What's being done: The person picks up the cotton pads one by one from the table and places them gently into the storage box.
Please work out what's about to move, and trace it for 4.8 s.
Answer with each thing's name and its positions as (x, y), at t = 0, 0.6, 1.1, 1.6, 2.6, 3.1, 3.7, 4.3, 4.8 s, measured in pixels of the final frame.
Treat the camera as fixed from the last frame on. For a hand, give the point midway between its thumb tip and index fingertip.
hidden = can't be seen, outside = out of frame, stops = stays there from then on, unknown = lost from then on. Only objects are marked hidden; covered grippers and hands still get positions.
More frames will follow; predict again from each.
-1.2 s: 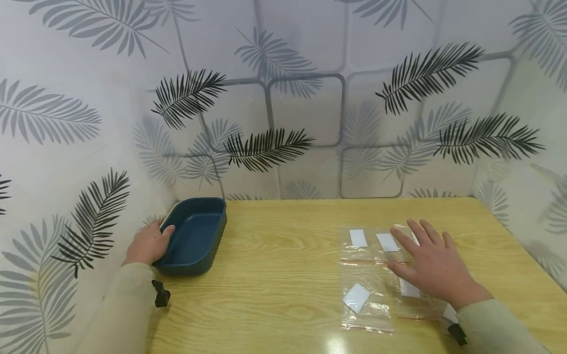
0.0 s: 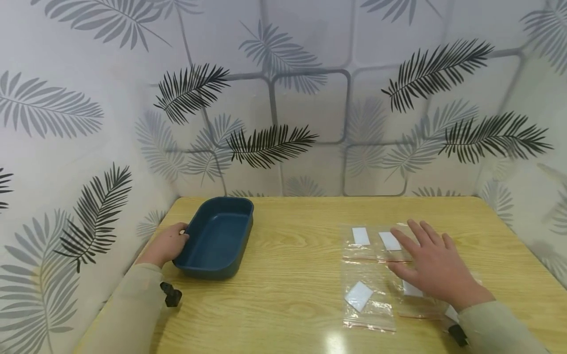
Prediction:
dark blue storage box: (215, 237) (251, 248) (279, 257) (299, 263) stops
white cotton pad in clear zip bag: (362, 297) (362, 297) (362, 297) (362, 297) (362, 297) (357, 299) (359, 300) (359, 291) (367, 265)
left hand: (198, 226) (231, 235) (256, 242) (270, 248) (272, 239) stops

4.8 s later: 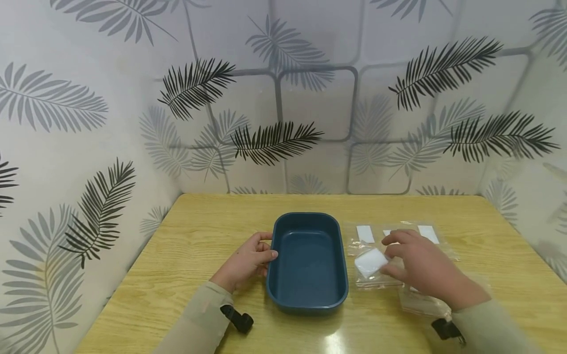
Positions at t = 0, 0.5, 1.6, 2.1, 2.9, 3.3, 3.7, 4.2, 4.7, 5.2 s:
white cotton pad in clear zip bag: (372, 264) (352, 249) (296, 273) stops
white cotton pad in clear zip bag: (365, 234) (365, 234) (365, 234) (365, 234) (365, 234) (364, 236) (363, 239) (365, 242) (365, 235) (368, 220)
right hand: (377, 261) (358, 246) (325, 239) (343, 236) (359, 231) (359, 229) (358, 234) (361, 238) (361, 231) (363, 220)

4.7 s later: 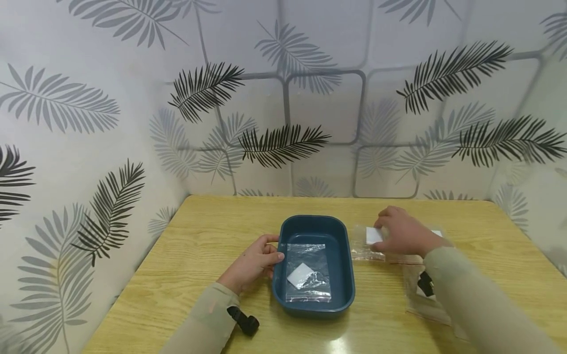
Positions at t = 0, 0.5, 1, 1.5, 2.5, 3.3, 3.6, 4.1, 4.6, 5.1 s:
white cotton pad in clear zip bag: (373, 238) (376, 223) (344, 240) (324, 253) (321, 263) stops
right hand: (368, 235) (370, 223) (343, 237) (323, 248) (339, 235) (385, 235) (392, 237) stops

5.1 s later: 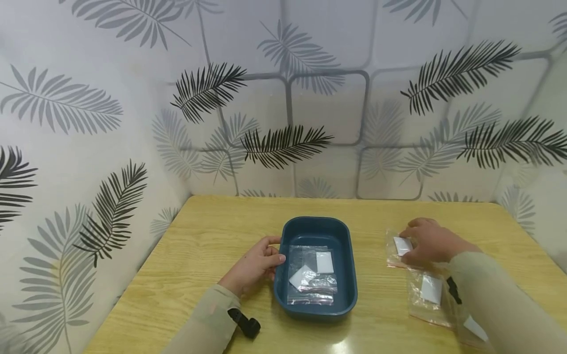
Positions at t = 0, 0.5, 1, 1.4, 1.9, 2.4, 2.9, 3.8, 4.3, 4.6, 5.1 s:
white cotton pad in clear zip bag: (401, 248) (401, 248) (389, 238) (366, 234) (337, 240) (322, 246) (319, 263) stops
right hand: (392, 243) (391, 244) (381, 233) (360, 231) (334, 236) (320, 239) (319, 240) (364, 229) (407, 229) (421, 234) (429, 238)

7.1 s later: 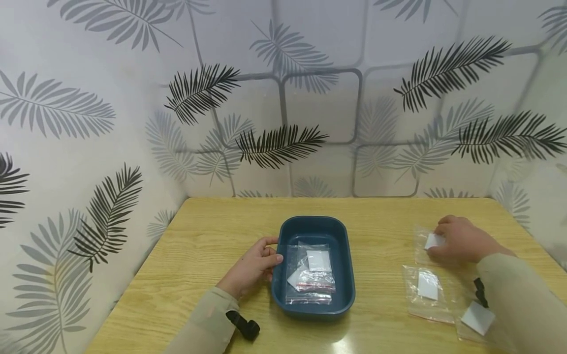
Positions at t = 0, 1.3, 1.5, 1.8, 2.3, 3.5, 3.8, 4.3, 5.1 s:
white cotton pad in clear zip bag: (434, 242) (372, 235) (357, 238) (337, 240) (317, 246) (313, 269) stops
right hand: (421, 240) (367, 231) (354, 232) (336, 235) (318, 240) (324, 238) (341, 238) (378, 248) (416, 275)

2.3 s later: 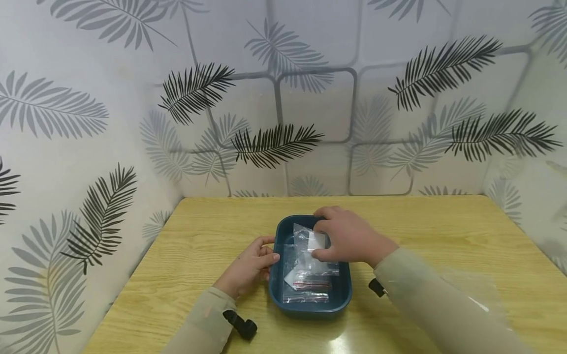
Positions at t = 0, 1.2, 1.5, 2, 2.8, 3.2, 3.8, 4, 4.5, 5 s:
white cotton pad in clear zip bag: (314, 245) (309, 268) stops
white cotton pad in clear zip bag: (421, 284) (421, 284) (421, 284) (421, 284) (421, 284) (424, 283) (423, 283) (420, 283) (394, 268) (356, 253)
right hand: (314, 239) (321, 236) (337, 236) (374, 246) (411, 272) (411, 279) (411, 276) (409, 274) (386, 261) (353, 246)

